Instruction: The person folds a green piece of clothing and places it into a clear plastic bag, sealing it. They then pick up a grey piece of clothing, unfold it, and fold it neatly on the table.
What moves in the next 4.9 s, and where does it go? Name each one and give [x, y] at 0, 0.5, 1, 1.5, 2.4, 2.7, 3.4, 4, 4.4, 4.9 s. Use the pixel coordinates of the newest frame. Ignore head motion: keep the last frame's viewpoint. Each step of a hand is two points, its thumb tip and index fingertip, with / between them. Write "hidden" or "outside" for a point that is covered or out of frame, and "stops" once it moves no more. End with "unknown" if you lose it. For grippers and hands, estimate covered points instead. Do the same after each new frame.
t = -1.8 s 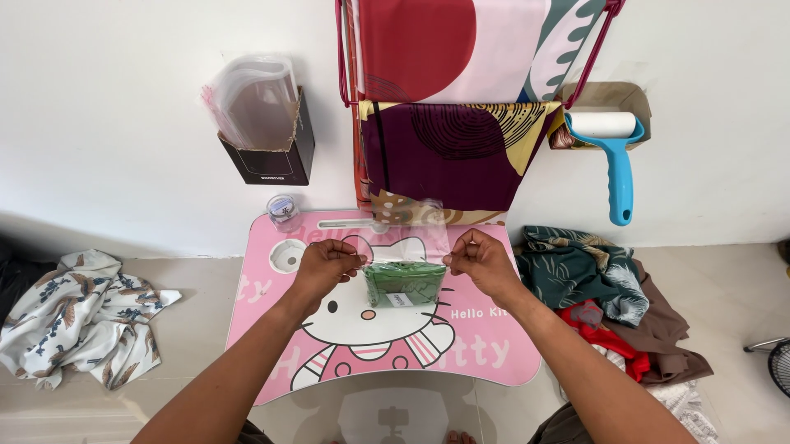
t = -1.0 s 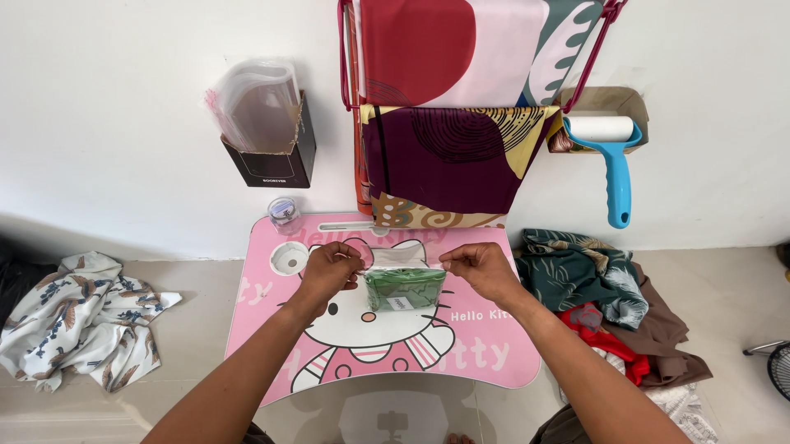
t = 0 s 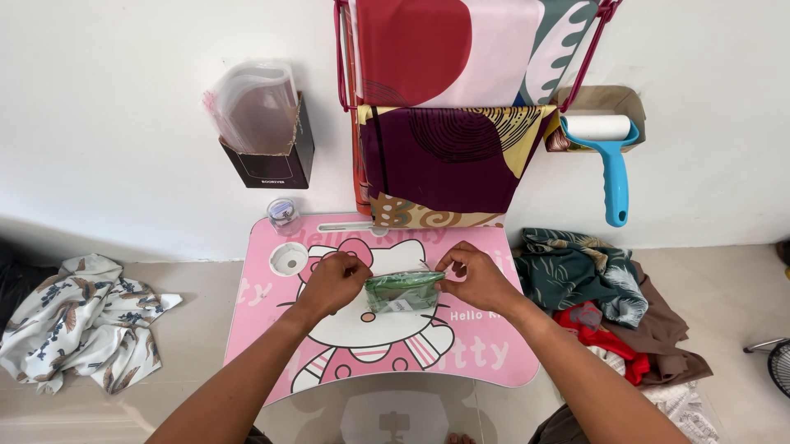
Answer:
left hand: [370, 276]/[374, 280] [379, 289]/[372, 277] [381, 262]/[376, 277] [384, 294]/[372, 295] [414, 307]/[398, 277] stops
right hand: [439, 288]/[440, 272] [433, 292]/[431, 264] [428, 265]/[432, 254] [429, 279]/[436, 268] [392, 337]/[402, 275] stops

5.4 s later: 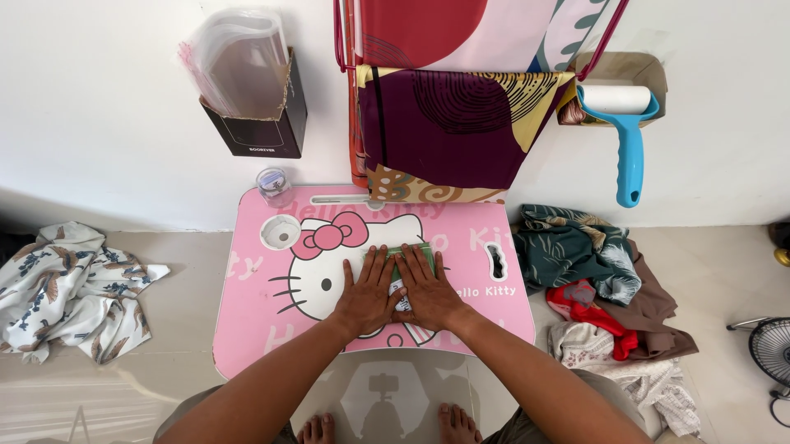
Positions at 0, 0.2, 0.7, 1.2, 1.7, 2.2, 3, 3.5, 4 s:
left hand: [406, 288]/[393, 259] [406, 288]/[393, 259] [407, 288]/[393, 260] [406, 289]/[393, 259] [406, 289]/[393, 258] [407, 289]/[393, 259] [402, 286]/[393, 257] [392, 281]/[388, 242] [392, 260]/[392, 246]
right hand: [390, 314]/[397, 257] [389, 314]/[397, 257] [388, 315]/[397, 257] [388, 315]/[397, 257] [389, 315]/[397, 257] [389, 315]/[397, 257] [386, 314]/[397, 257] [411, 281]/[400, 244] [415, 267]/[414, 247]

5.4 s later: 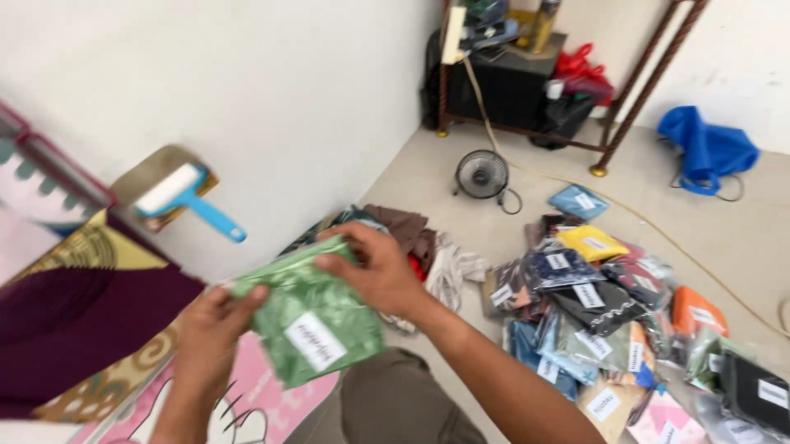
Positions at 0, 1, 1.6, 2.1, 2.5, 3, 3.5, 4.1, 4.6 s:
green garment in clear plastic bag: [306, 314] [604, 289] [600, 286] [600, 286] [600, 286] [600, 286] hidden hidden hidden
grey sheer scarf: hidden [325, 321] [325, 321] [312, 328] [281, 210] [277, 380] [135, 435] outside outside
left hand: [262, 293]/[261, 286] [365, 293]/[346, 276] [322, 368]/[297, 341] [324, 374]/[300, 345] [324, 371]/[299, 344] [272, 374]/[231, 341] outside outside outside
right hand: [319, 261]/[317, 246] [612, 318]/[620, 323] [375, 313]/[371, 314] [325, 321]/[329, 322] [305, 179]/[294, 183] [253, 336]/[269, 321] [145, 276]/[162, 286] [73, 365]/[91, 355] [89, 397]/[98, 370]

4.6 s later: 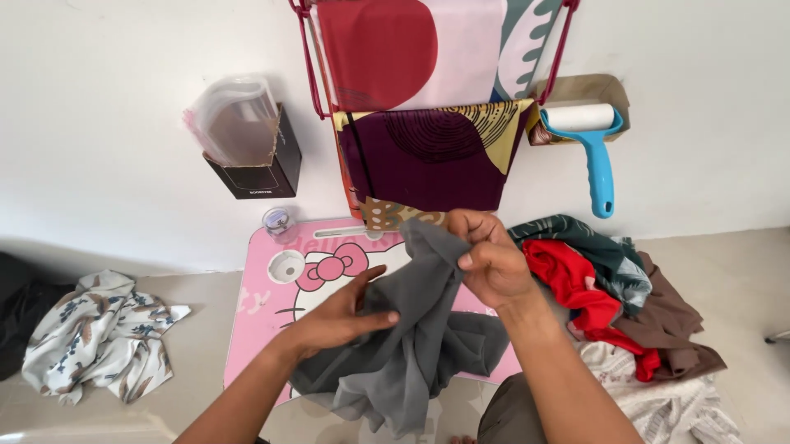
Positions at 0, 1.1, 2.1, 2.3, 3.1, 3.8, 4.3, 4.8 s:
grey sheer scarf: [401, 333] [382, 337] [393, 337] [395, 340] [406, 320] [379, 347] [402, 327] [402, 321]
left hand: [396, 317]/[383, 267] [345, 266]/[327, 256] [392, 280]/[381, 242] [395, 280]/[381, 235] [392, 295]/[381, 290] [381, 295]/[374, 300] [343, 299]/[342, 297] [335, 271]/[338, 248]
right hand: [458, 261]/[473, 244] [440, 282]/[446, 274] [399, 270]/[402, 269] [406, 260]/[404, 258] [494, 200]/[493, 200] [392, 296]/[392, 224] [440, 255]/[429, 249] [457, 256]/[456, 250]

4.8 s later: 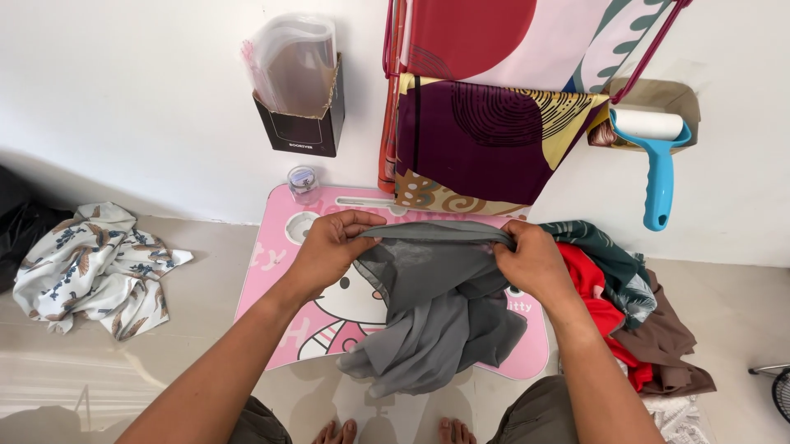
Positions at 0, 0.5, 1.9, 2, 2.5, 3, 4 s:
grey sheer scarf: [434, 302] [427, 327] [447, 334] [448, 337] [468, 353] [467, 312] [420, 307]
left hand: [378, 242]/[383, 219] [418, 254]/[425, 237] [455, 273]/[452, 255] [458, 285]/[455, 259] [433, 406]/[402, 392] [394, 268]/[398, 271] [347, 239]/[347, 230]
right hand: [498, 246]/[497, 240] [421, 269]/[418, 237] [461, 262]/[457, 255] [471, 263]/[466, 256] [599, 230]/[595, 227] [631, 207]/[635, 208] [561, 228]/[574, 220]

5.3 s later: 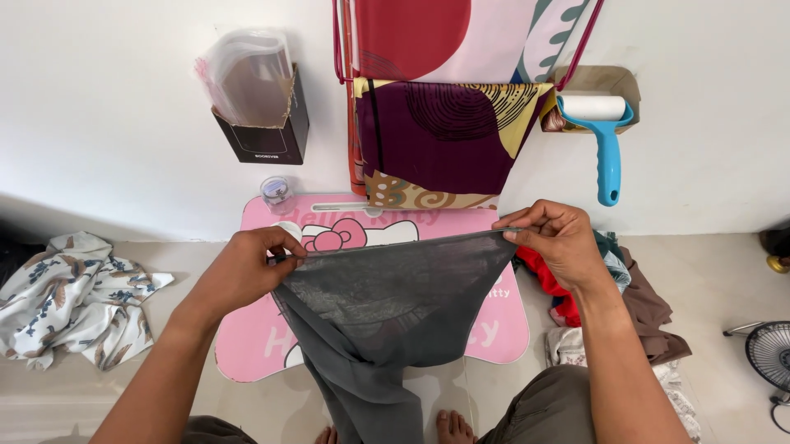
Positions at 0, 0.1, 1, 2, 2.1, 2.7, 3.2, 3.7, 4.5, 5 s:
grey sheer scarf: [385, 314] [386, 315] [411, 305] [407, 320] [411, 317] [427, 305] [430, 305] [429, 305] [399, 319] [384, 349]
left hand: [292, 267]/[299, 260] [293, 268]/[298, 261] [355, 239]/[363, 244] [393, 258]/[399, 270] [392, 251]/[395, 263] [363, 287]/[368, 283] [320, 277]/[335, 269] [318, 279]/[321, 282] [348, 254]/[349, 263] [380, 276]/[374, 289]
right hand: [503, 236]/[512, 226] [505, 236]/[516, 227] [538, 209]/[539, 197] [437, 243]/[442, 245] [442, 241]/[447, 243] [515, 206]/[510, 210] [605, 183]/[604, 198] [596, 185]/[593, 195] [427, 246]/[420, 222] [388, 267]/[381, 267]

